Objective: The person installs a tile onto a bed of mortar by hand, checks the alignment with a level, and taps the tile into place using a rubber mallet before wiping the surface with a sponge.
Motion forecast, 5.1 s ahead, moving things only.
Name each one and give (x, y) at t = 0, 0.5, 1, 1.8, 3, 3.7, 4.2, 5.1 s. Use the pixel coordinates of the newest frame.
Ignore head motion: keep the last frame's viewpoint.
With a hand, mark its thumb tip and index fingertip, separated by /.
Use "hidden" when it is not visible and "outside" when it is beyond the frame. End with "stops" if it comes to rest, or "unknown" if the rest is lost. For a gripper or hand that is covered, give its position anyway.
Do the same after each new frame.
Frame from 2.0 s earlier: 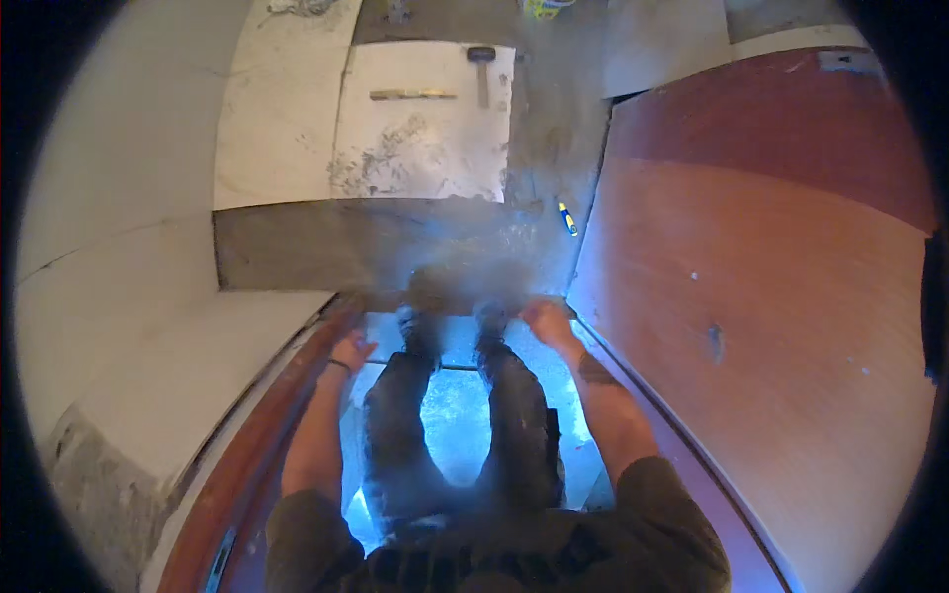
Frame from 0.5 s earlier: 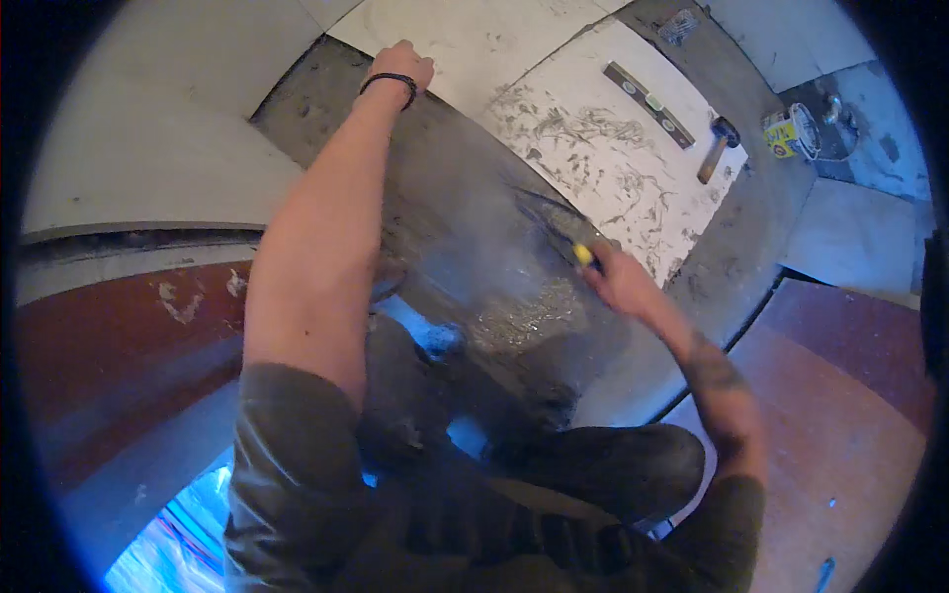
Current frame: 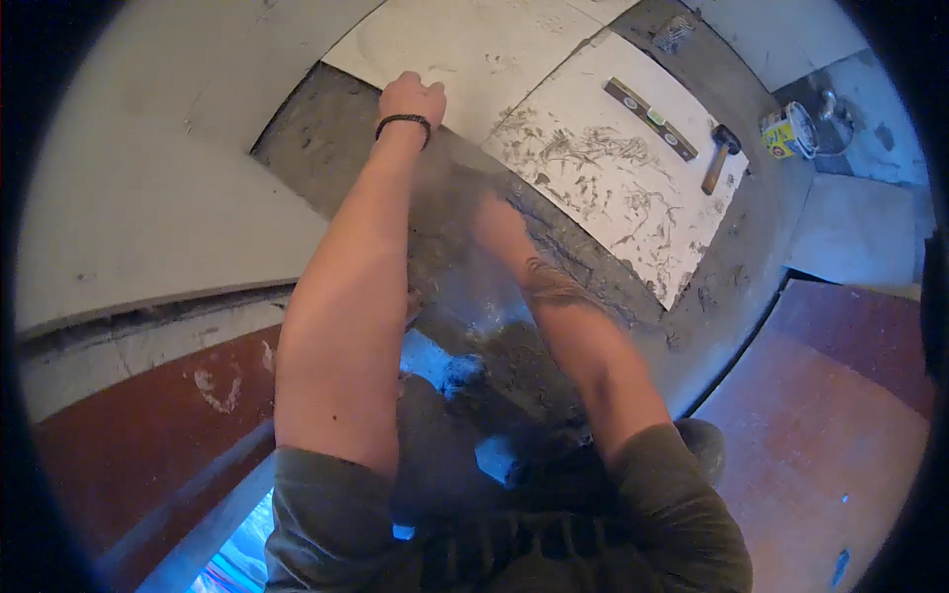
trowel with yellow and blue handle: (477, 193) (538, 214) (647, 309) (647, 398) (640, 346) (646, 372) (611, 333) (548, 339)
left hand: (437, 85)/(415, 83) (440, 89)/(416, 84) (431, 88)/(406, 82) (442, 88)/(420, 82) (430, 96)/(408, 90) (435, 99)/(414, 90) (428, 102)/(407, 92) (415, 108)/(395, 108)
right hand: (478, 216)/(487, 202) (527, 236)/(534, 236) (644, 336)/(648, 332) (629, 411)/(634, 404) (624, 360)/(630, 354) (633, 387)/(625, 386) (608, 340)/(605, 340) (543, 344)/(555, 337)

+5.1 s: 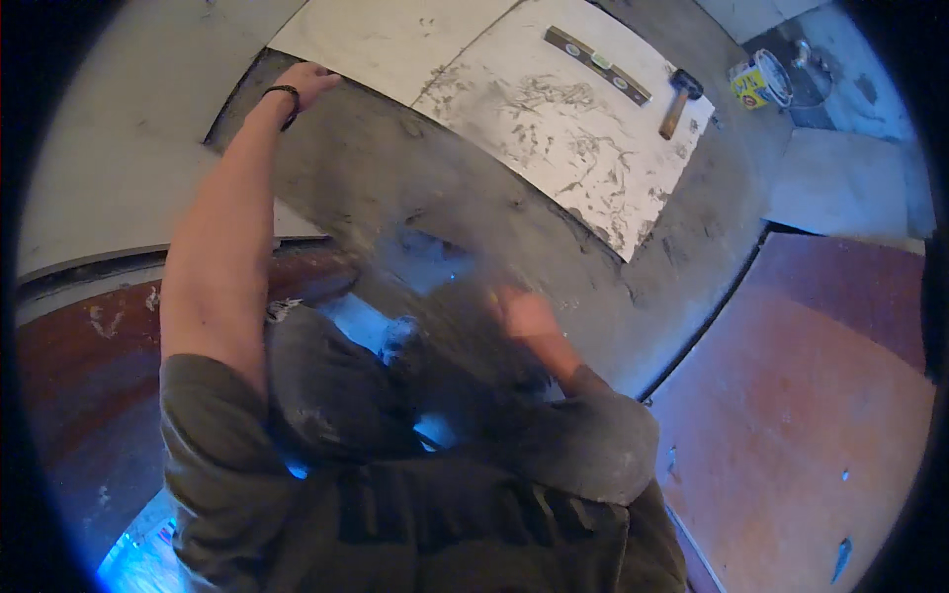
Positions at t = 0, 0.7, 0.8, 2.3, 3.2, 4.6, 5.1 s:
trowel with yellow and blue handle: (483, 294) (542, 258) (538, 258) (471, 178) (436, 173) (516, 191) (467, 264)
left hand: (338, 75)/(322, 79) (378, 68)/(360, 69) (387, 59)/(369, 61) (619, 373)/(661, 305) (608, 329)/(642, 270) unknown
right hand: (486, 302)/(501, 296) (537, 266)/(535, 279) (537, 264)/(533, 277) (470, 204)/(479, 191) (431, 195)/(439, 186) (514, 213)/(523, 201) (465, 283)/(475, 276)

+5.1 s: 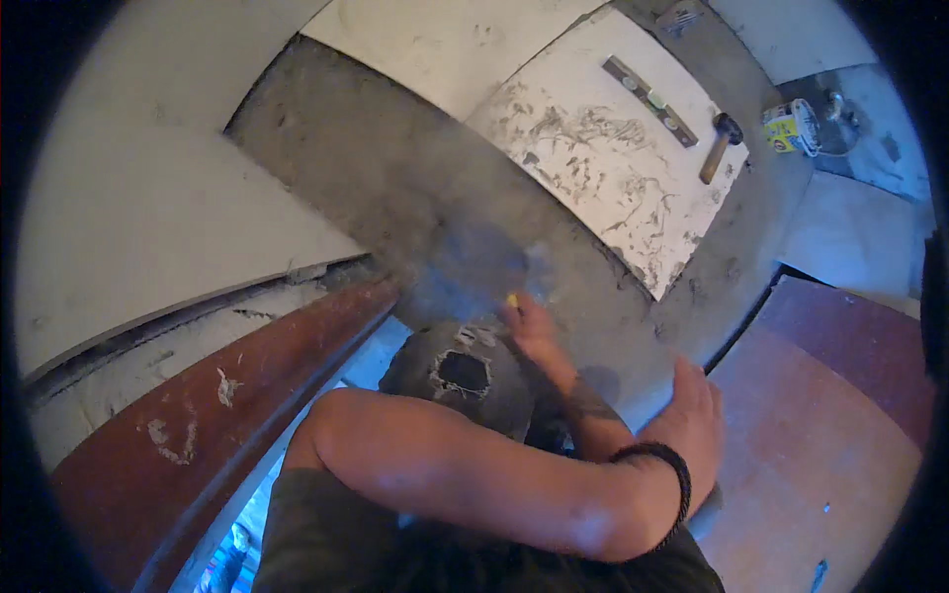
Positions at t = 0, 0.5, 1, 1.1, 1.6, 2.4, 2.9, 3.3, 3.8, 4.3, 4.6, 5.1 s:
trowel with yellow and blue handle: (507, 291) (453, 274) (602, 305) (615, 344) (609, 330) (662, 340) (624, 324) (591, 311) (457, 212) (394, 179) (388, 172) (472, 215)
left hand: (684, 460)/(711, 415) (660, 454)/(690, 413) (642, 293)/(693, 252) (600, 297)/(640, 251) (598, 282)/(624, 235) (692, 306)/(709, 256) (670, 316)/(697, 267) (695, 405)/(721, 346) (697, 455)/(737, 393) (710, 399)/(747, 331) (703, 379)/(739, 317) (698, 415)/(736, 354)
right hand: (504, 309)/(513, 302) (452, 303)/(453, 293) (602, 331)/(605, 313) (614, 364)/(618, 350) (607, 349)/(614, 339) (638, 355)/(641, 362) (527, 283)/(534, 285) (532, 286)/(540, 283) (452, 219)/(461, 211) (372, 173)/(383, 162) (378, 183)/(388, 168) (468, 242)/(472, 221)

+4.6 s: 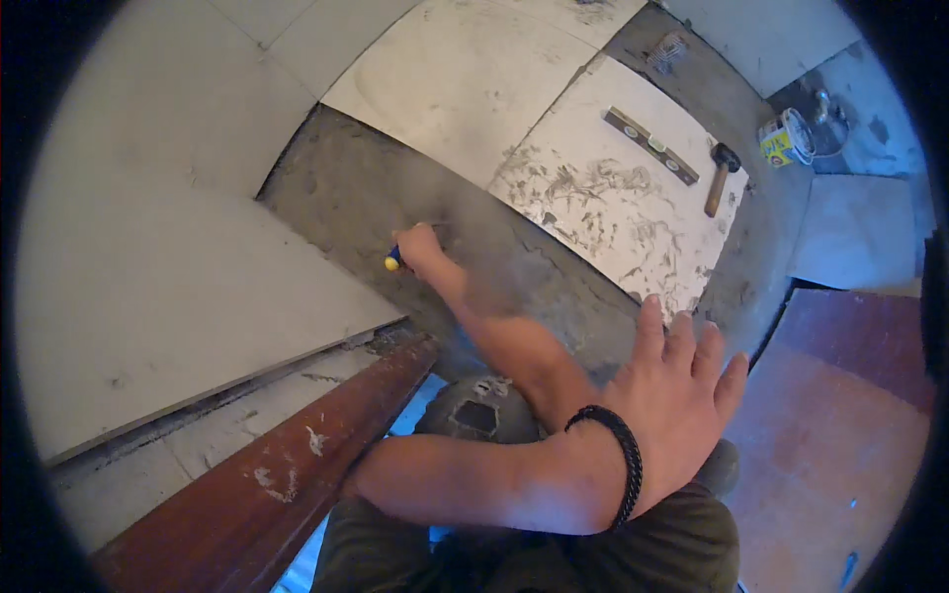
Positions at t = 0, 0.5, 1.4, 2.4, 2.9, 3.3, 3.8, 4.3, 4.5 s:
trowel with yellow and blue handle: (420, 240) (499, 275) (519, 307) (460, 294) (646, 403) (605, 382) (691, 402) (601, 385) (576, 369)
left hand: (702, 405)/(731, 349) (705, 435)/(735, 380) (731, 463)/(749, 417) (696, 481)/(727, 439) (690, 523)/(719, 489) (681, 532)/(710, 500) (671, 542)/(698, 510) (675, 530)/(700, 499) (674, 541)/(701, 507)
right hand: (411, 251)/(418, 237) (497, 301)/(500, 281) (531, 320)/(535, 308) (492, 320)/(496, 313) (619, 400)/(626, 405) (586, 393)/(590, 399) (670, 403)/(673, 404) (574, 403)/(583, 396) (542, 382)/(556, 372)

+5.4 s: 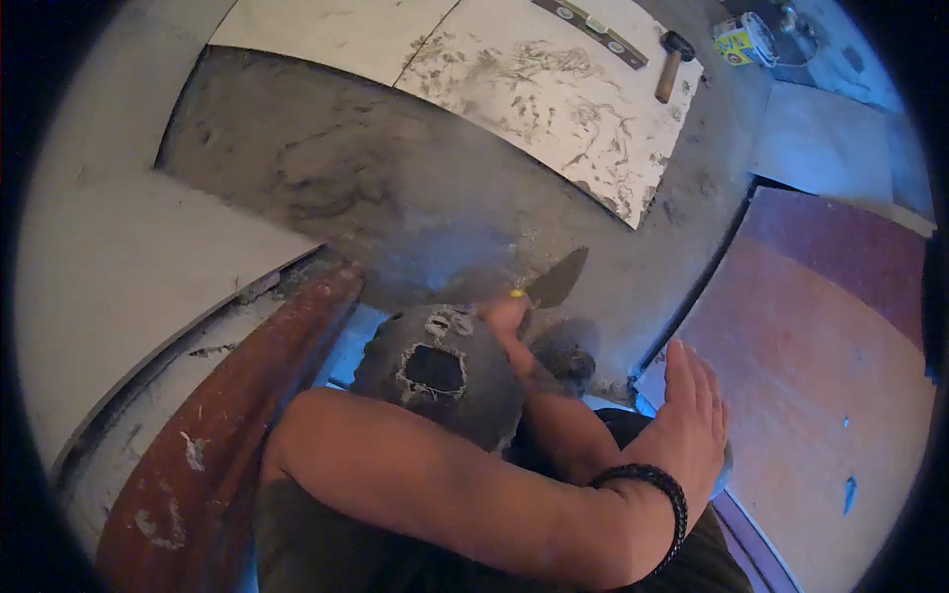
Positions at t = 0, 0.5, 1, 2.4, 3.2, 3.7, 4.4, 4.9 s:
trowel with yellow and blue handle: (531, 292) (452, 256) (445, 215) (686, 272) (636, 276) hidden hidden hidden
left hand: (693, 450)/(711, 396) (693, 433)/(713, 378) (696, 433)/(718, 373) (611, 109)/(606, 90) (510, 102)/(507, 70) (440, 44)/(435, 23) (551, 78)/(542, 31) (545, 86)/(520, 32)
right hand: (487, 288)/(496, 276) (456, 283)/(463, 273) (418, 242)/(425, 229) (694, 306)/(693, 288) (637, 269)/(642, 271) (604, 50)/(607, 26) (624, 62)/(633, 54) (677, 118)/(691, 111)

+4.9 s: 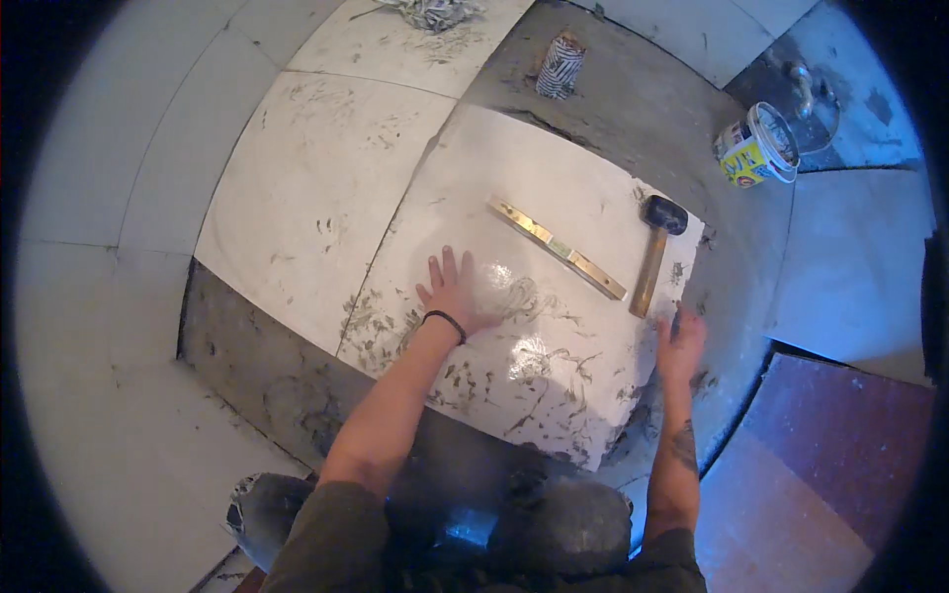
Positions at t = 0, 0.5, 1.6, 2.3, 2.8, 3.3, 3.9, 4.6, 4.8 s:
trowel with yellow and blue handle: hidden hidden (744, 399) (545, 128) (517, 102) (478, 92) (419, 153) (356, 374) (333, 388)
left hand: (494, 325)/(464, 253) (504, 371)/(490, 295) (483, 399)/(501, 334) (483, 401)/(476, 332) (486, 400)/(481, 333) unknown
right hand: (663, 321)/(682, 305) (635, 289)/(654, 268) (719, 418)/(718, 416) (551, 147)/(563, 136) (529, 106)/(537, 106) (488, 96)/(499, 96) (443, 169)/(453, 165) (350, 370)/(355, 361) (341, 407)/(344, 393)

